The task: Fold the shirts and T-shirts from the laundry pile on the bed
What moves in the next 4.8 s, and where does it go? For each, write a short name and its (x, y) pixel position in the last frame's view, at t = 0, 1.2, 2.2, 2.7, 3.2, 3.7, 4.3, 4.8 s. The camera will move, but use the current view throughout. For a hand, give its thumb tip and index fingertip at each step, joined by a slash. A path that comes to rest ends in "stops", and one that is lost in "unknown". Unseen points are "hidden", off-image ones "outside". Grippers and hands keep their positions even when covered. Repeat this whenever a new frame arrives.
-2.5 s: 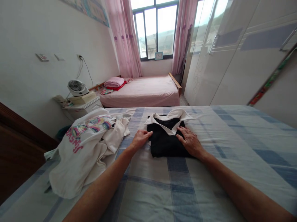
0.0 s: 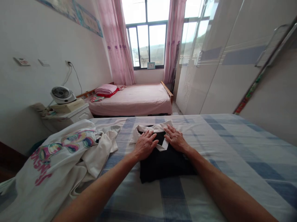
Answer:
black shirt with white collar: (165, 154) (162, 156) (273, 152) (289, 172) stops
white T-shirt with colorful print: (53, 163) (53, 163) (53, 163) (53, 163) (53, 163) (29, 182) (170, 211) (166, 194)
left hand: (159, 144)/(159, 137) (148, 166)/(152, 151) (147, 164)/(149, 156) (151, 167)/(152, 156) (137, 155)/(137, 146) (77, 134)/(78, 137) (130, 165)/(137, 152) (132, 160)/(123, 162)
right hand: (166, 135)/(165, 128) (171, 143)/(172, 141) outside (184, 156)/(184, 146) (182, 157)/(182, 147) (182, 158)/(180, 149) unknown

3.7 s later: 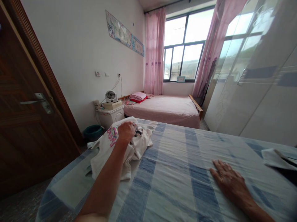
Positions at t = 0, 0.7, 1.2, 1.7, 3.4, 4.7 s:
white T-shirt with colorful print: (110, 145) (220, 193) (208, 195) (209, 202) (211, 187) (223, 194)
left hand: (134, 125)/(132, 127) (175, 154)/(177, 148) (167, 155)/(159, 156) (155, 171)/(149, 166) (162, 172)/(165, 175) (172, 135)/(171, 135)

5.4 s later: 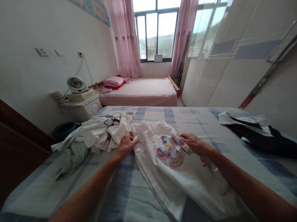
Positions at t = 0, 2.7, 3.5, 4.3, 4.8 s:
white T-shirt with colorful print: (174, 163) (177, 135) (177, 125) (179, 128) (176, 139)
left hand: (139, 139)/(135, 136) (132, 147)/(136, 147) (139, 118)/(140, 122) (135, 127)/(134, 120) (131, 144)/(133, 139)
right hand: (177, 138)/(178, 143) (237, 149)/(228, 146) (224, 120)/(220, 121) (238, 132)/(237, 130) (244, 154)/(239, 152)

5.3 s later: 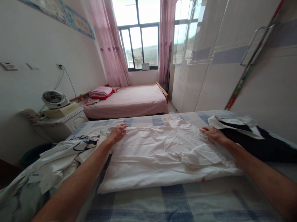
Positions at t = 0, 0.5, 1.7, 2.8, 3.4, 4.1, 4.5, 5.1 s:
white T-shirt with colorful print: (167, 155) (165, 159) (160, 153) (160, 150) (158, 153) stops
left hand: (125, 131)/(129, 127) (125, 131)/(125, 131) (134, 145)/(135, 138) (164, 165)/(168, 163) (193, 163)/(187, 156) (182, 153)/(189, 151) (185, 154)/(187, 151) (175, 151)/(181, 148)
right hand: (200, 129)/(202, 134) (194, 129)/(199, 133) (196, 139)/(192, 133) (210, 148)/(208, 148) (204, 159)/(201, 154) (201, 162)/(195, 150) (200, 155)/(196, 152) (212, 152)/(203, 147)

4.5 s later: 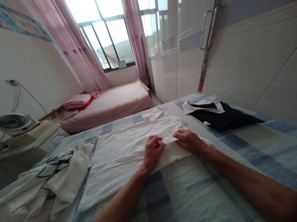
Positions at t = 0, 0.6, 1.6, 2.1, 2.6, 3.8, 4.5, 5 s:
white T-shirt with colorful print: (139, 151) (140, 151) (140, 151) (141, 151) (141, 152) (141, 152) (144, 148) (147, 154)
left hand: (162, 144)/(163, 140) (154, 144)/(158, 139) (157, 142)/(161, 142) (163, 148)/(169, 144) (170, 153)/(170, 140) (117, 136)/(119, 131) (94, 139)/(98, 137) (93, 163)/(98, 163)
right hand: (176, 140)/(172, 139) (185, 135)/(178, 133) (186, 132)/(178, 129) (186, 134)/(178, 130) (173, 147)/(168, 137) (153, 123)/(151, 119) (160, 110)/(160, 108) unknown

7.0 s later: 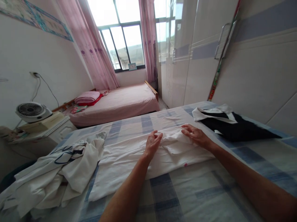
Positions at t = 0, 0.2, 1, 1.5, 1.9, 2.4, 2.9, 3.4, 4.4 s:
left hand: (161, 134)/(158, 131) (162, 136)/(159, 132) (163, 139)/(160, 129) (158, 139)/(160, 132) (171, 143)/(171, 135) (163, 152)/(163, 143) (102, 165)/(106, 163) (105, 157)/(107, 161) (104, 157)/(106, 158)
right hand: (183, 129)/(182, 128) (185, 134)/(185, 130) (186, 135)/(178, 130) (188, 134)/(179, 129) (180, 135)/(175, 129) (180, 141)/(176, 133) (180, 140)/(177, 132) (173, 139)/(169, 133) (154, 144)/(155, 145)

